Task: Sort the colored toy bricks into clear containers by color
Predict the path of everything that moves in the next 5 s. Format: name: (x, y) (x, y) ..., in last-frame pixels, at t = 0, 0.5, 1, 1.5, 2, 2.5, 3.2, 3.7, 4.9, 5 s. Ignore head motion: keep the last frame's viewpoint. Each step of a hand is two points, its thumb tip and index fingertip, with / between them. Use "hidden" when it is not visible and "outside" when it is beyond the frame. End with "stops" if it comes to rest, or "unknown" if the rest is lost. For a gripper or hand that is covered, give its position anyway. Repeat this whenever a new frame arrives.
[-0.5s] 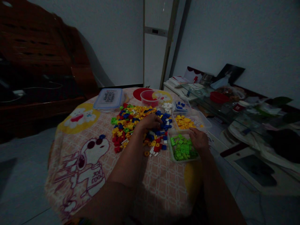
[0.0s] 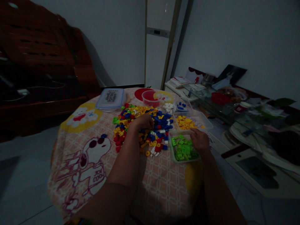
left hand: (149, 129)/(153, 130) (143, 121)/(145, 121) (146, 127)/(150, 123) (143, 118)/(146, 115) (139, 128)/(143, 128) (136, 130)/(141, 128) (148, 127)/(150, 124) (156, 123)/(157, 123) (156, 133)/(159, 131) (155, 131)/(157, 129)

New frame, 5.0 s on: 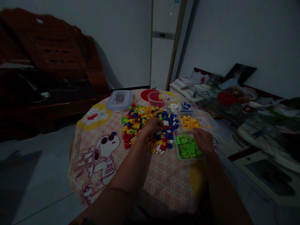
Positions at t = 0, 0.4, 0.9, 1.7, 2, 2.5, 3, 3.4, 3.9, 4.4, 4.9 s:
left hand: (161, 130)/(163, 128) (168, 124)/(167, 125) (160, 120)/(162, 118) (153, 131)/(155, 130) (166, 127)/(167, 127) (174, 133)/(177, 132) (146, 133)/(151, 130) (150, 121)/(153, 118) (150, 126)/(153, 124) (151, 128)/(154, 126) (162, 124)/(164, 122)

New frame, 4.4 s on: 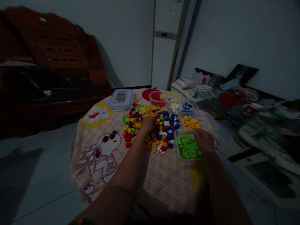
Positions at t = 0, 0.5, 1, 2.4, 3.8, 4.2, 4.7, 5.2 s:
left hand: (152, 127)/(155, 126) (163, 124)/(165, 122) (182, 136)/(185, 135) (146, 132)/(150, 131) (175, 129)/(177, 130) (159, 129)/(157, 135) (149, 123)/(151, 123) (149, 123)/(151, 122)

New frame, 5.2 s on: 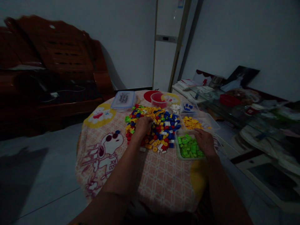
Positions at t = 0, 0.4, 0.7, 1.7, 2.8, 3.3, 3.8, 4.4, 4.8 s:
left hand: (150, 123)/(152, 122) (151, 126)/(153, 125) (151, 125)/(153, 124) (153, 118)/(155, 116) (149, 116)/(148, 111) (147, 121)/(146, 115) (155, 145)/(151, 126) (148, 110)/(147, 104) (137, 124)/(133, 124)

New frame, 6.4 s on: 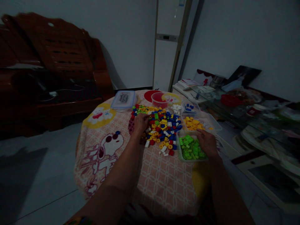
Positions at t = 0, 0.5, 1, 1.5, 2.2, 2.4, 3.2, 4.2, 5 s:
green toy brick: hidden hidden hidden hidden (158, 118) (157, 119) (174, 124) hidden hidden
left hand: (148, 119)/(150, 117) (148, 120)/(150, 119) (149, 122)/(150, 122) (158, 116)/(158, 118) (160, 119)/(162, 115) (159, 120)/(159, 117) (175, 127)/(176, 123) unknown

